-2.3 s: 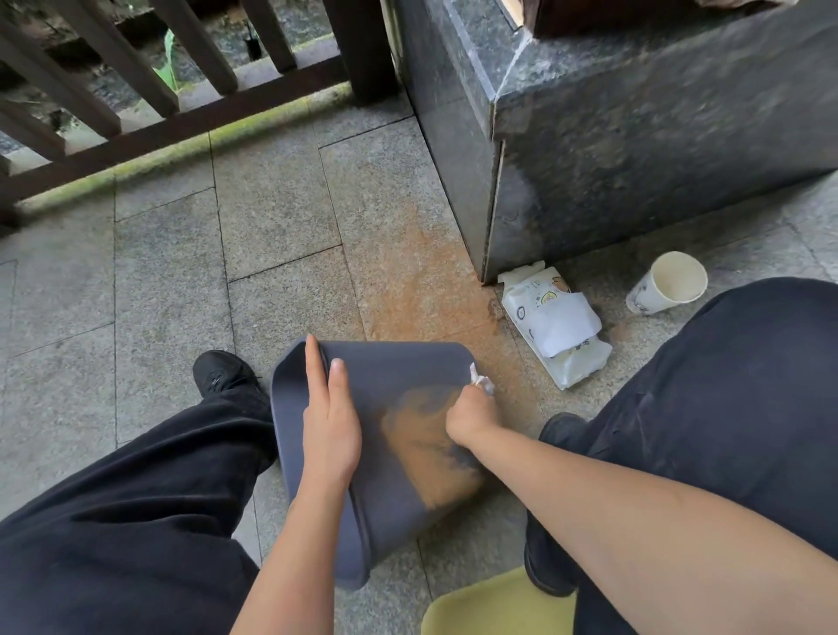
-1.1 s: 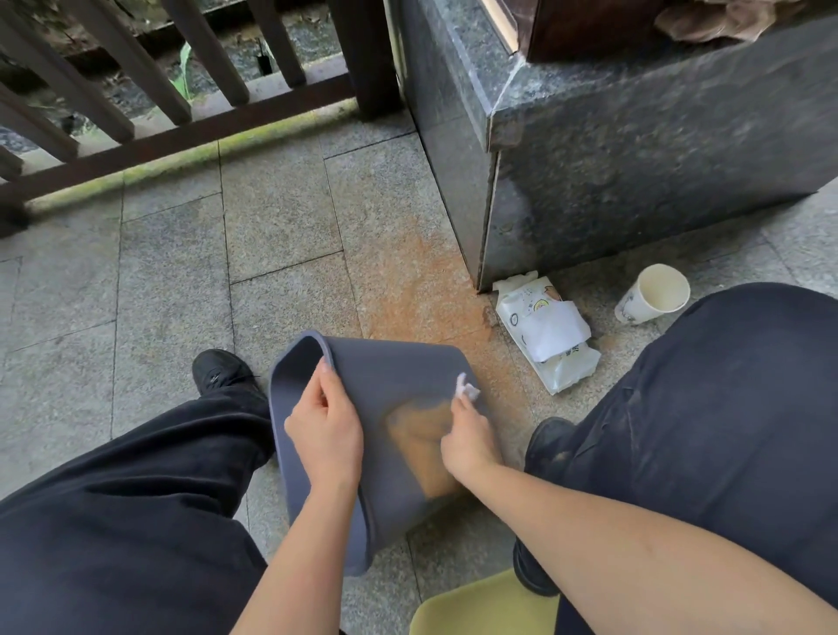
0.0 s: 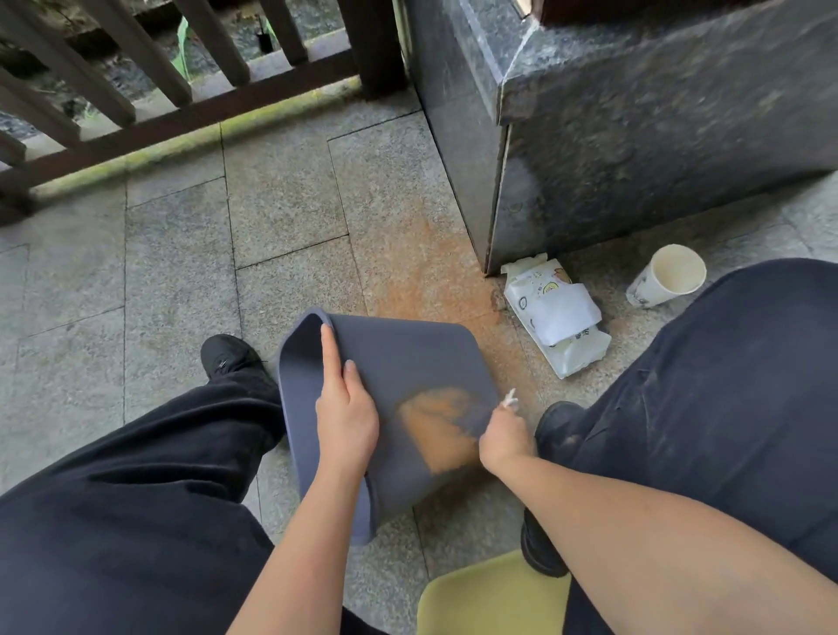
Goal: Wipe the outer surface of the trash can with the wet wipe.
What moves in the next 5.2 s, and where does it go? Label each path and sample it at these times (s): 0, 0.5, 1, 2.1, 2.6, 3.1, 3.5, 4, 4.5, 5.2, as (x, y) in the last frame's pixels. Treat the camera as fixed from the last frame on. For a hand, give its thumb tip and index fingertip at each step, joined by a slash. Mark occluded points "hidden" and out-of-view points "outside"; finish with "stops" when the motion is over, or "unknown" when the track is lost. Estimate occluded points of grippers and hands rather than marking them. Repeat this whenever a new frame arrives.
gray plastic trash can: (386, 412) (366, 412) (373, 395) (351, 406) (346, 401) (346, 400) (350, 400) stops
crumpled white wet wipe: (509, 401) (474, 370) (468, 354) (455, 358) (346, 339) (445, 352) (339, 335) (456, 355) (320, 353) (359, 342)
left hand: (348, 361)/(326, 323) (324, 326)/(283, 309) (411, 361)/(387, 309) (328, 370)/(291, 332) (337, 365)/(314, 324) (339, 369)/(322, 324) (332, 367)/(316, 318) (325, 373)/(310, 327) (317, 368)/(307, 332) (324, 367)/(310, 323)
right hand: (498, 420)/(513, 395) (475, 401)/(470, 358) (476, 385)/(461, 348) (462, 373)/(454, 351) (380, 368)/(344, 339) (461, 382)/(440, 357) (384, 376)/(337, 336) (471, 384)/(451, 363) (371, 399)/(325, 356) (398, 385)/(352, 342)

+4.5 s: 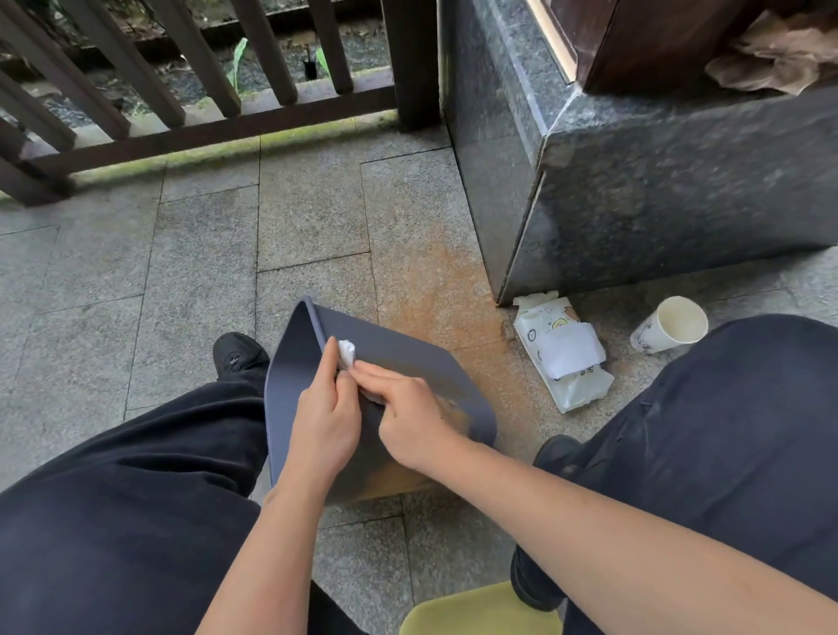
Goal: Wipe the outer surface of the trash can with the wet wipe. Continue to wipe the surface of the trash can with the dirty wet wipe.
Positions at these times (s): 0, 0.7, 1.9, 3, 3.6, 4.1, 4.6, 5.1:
crumpled white wet wipe: (347, 356) (382, 351) (447, 371) (457, 371) (422, 381) (417, 373) (418, 360) (407, 357)
right hand: (390, 406)/(350, 359) (414, 396)/(375, 350) (463, 412)/(435, 377) (472, 386)/(448, 361) (464, 398)/(422, 379) (431, 363)/(413, 366) (440, 356)/(414, 342) (416, 349)/(405, 349)

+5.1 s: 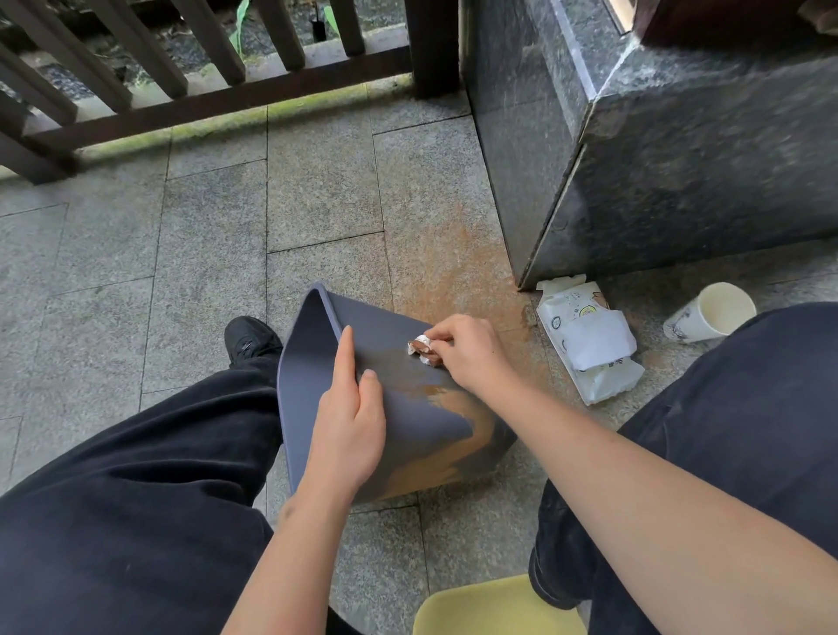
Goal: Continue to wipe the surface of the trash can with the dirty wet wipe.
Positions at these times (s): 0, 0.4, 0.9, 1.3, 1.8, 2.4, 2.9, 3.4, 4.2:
crumpled white wet wipe: (424, 350) (423, 347) (506, 383) (478, 374) (393, 360) (386, 354) (377, 382) (437, 359) (482, 385)
left hand: (363, 371)/(346, 324) (361, 376)/(342, 330) (376, 373)/(355, 323) (377, 376)/(364, 322) (370, 384)/(363, 325) (383, 374)/(374, 317) (337, 377)/(335, 326) (361, 359)/(353, 315) (338, 371)/(336, 322)
right hand: (434, 342)/(421, 341) (413, 348)/(414, 345) (509, 376)/(506, 377) (485, 371)/(471, 373) (404, 355)/(393, 343) (395, 353)/(374, 336) (400, 376)/(372, 367) (442, 352)/(432, 352) (502, 388)/(484, 376)

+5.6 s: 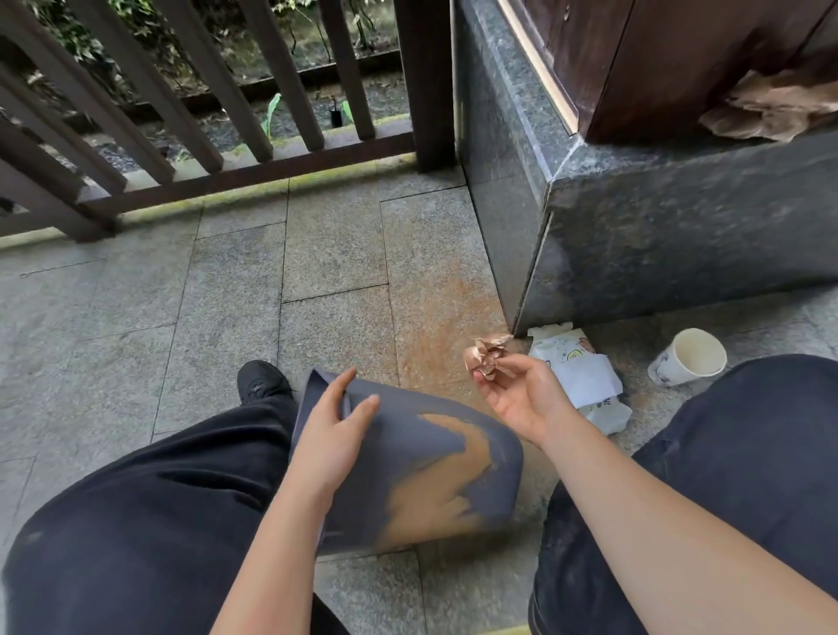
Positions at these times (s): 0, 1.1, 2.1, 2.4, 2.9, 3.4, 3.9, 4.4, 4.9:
crumpled white wet wipe: (486, 356) (477, 418) (443, 405) (392, 403) (505, 406) (392, 408) (519, 402) (488, 388) (496, 374)
left hand: (370, 393)/(353, 364) (376, 412)/(361, 371) (384, 401)/(371, 360) (373, 383)/(357, 354) (378, 399)/(357, 362) (359, 406)/(342, 373) (342, 413)/(322, 386) (336, 413)/(324, 387) (348, 419)/(339, 387)
right hand: (491, 365)/(479, 353) (471, 414)/(478, 427) (437, 400)/(443, 408) (388, 402)/(397, 405) (508, 406)/(508, 410) (390, 404)/(396, 412) (521, 398)/(520, 418) (490, 388)/(486, 400) (494, 372)/(488, 380)

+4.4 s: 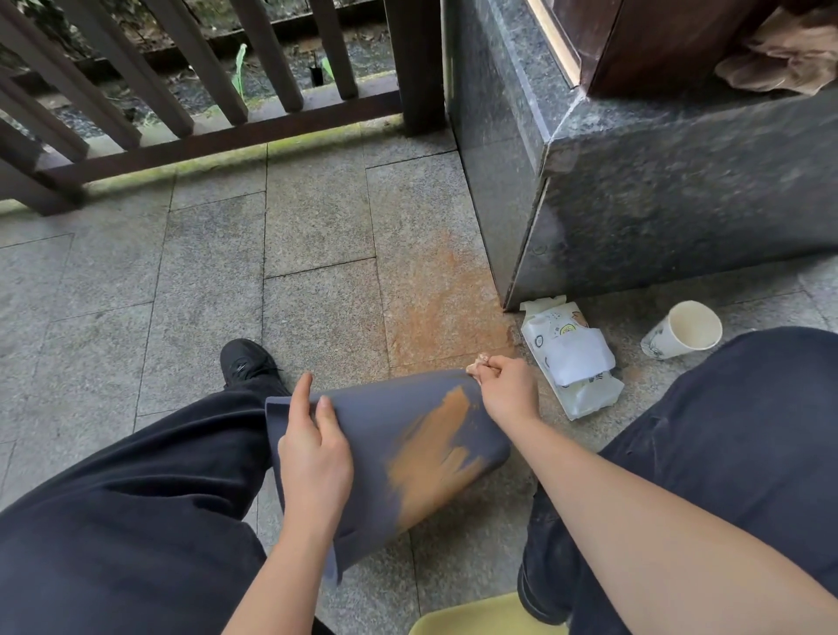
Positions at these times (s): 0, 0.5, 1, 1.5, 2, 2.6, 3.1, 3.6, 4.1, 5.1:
gray plastic trash can: (382, 458) (389, 462) (394, 462) (391, 463) (389, 463) (386, 463) (380, 459) (376, 448) (379, 438) (368, 426)
crumpled white wet wipe: (479, 367) (488, 352) (409, 386) (511, 356) (478, 376) (418, 377) (486, 376) (412, 389) (370, 448) (400, 434)
left hand: (319, 398)/(305, 370) (332, 404)/(322, 370) (344, 408)/(333, 371) (343, 406)/(328, 371) (336, 405)/(323, 374) (325, 407)/(314, 376) (317, 394)/(302, 366) (305, 381)/(290, 358) (300, 365)/(283, 348) (343, 404)/(290, 363)
right hand: (482, 366)/(477, 379) (486, 349)/(480, 358) (411, 382)/(409, 388) (514, 351)/(513, 368) (477, 374)/(484, 393) (412, 376)/(416, 377) (490, 379)/(489, 375) (418, 394)/(416, 391) (387, 443)/(370, 435) (414, 428)/(387, 420)

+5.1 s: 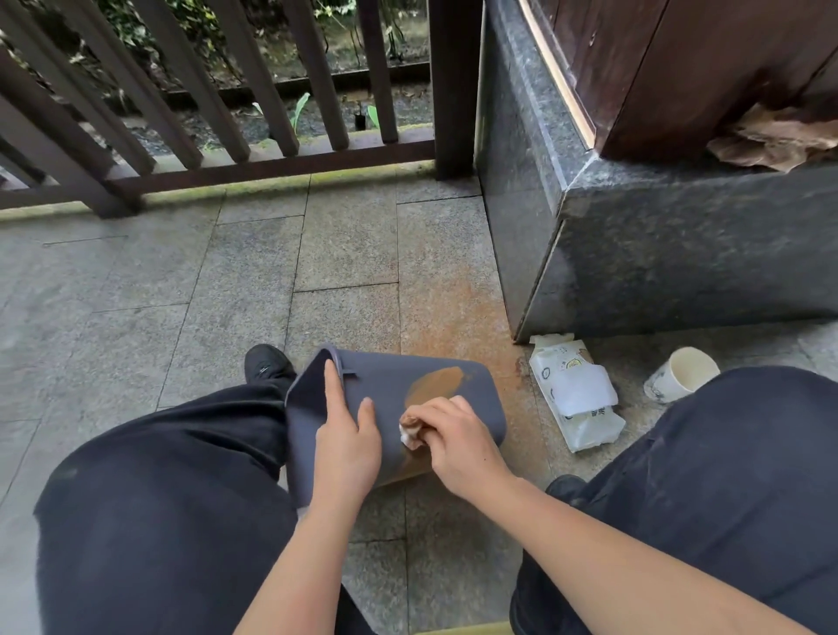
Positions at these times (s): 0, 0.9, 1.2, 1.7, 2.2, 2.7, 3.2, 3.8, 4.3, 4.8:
gray plastic trash can: (388, 419) (396, 397) (399, 395) (403, 394) (405, 395) (403, 396) stops
crumpled white wet wipe: (414, 432) (501, 379) (499, 379) (495, 377) (477, 370) (470, 373) (455, 376) (438, 385) (431, 408) (447, 412)
left hand: (367, 397)/(326, 355) (371, 381)/(349, 335) (374, 383)/(354, 337) (378, 382)/(356, 333) (378, 384)/(359, 334) (380, 381)/(361, 333) (380, 378)/(361, 333) (377, 379)/(358, 335) (378, 382)/(359, 341) (395, 373)/(377, 330)
right hand: (427, 428)/(404, 418) (504, 387)/(497, 386) (503, 387)/(491, 382) (500, 386)/(491, 377) (488, 378)/(479, 377) (481, 379)/(473, 381) (470, 381)/(457, 380) (454, 388)/(440, 387) (449, 408)/(437, 411) (466, 410)/(457, 412)

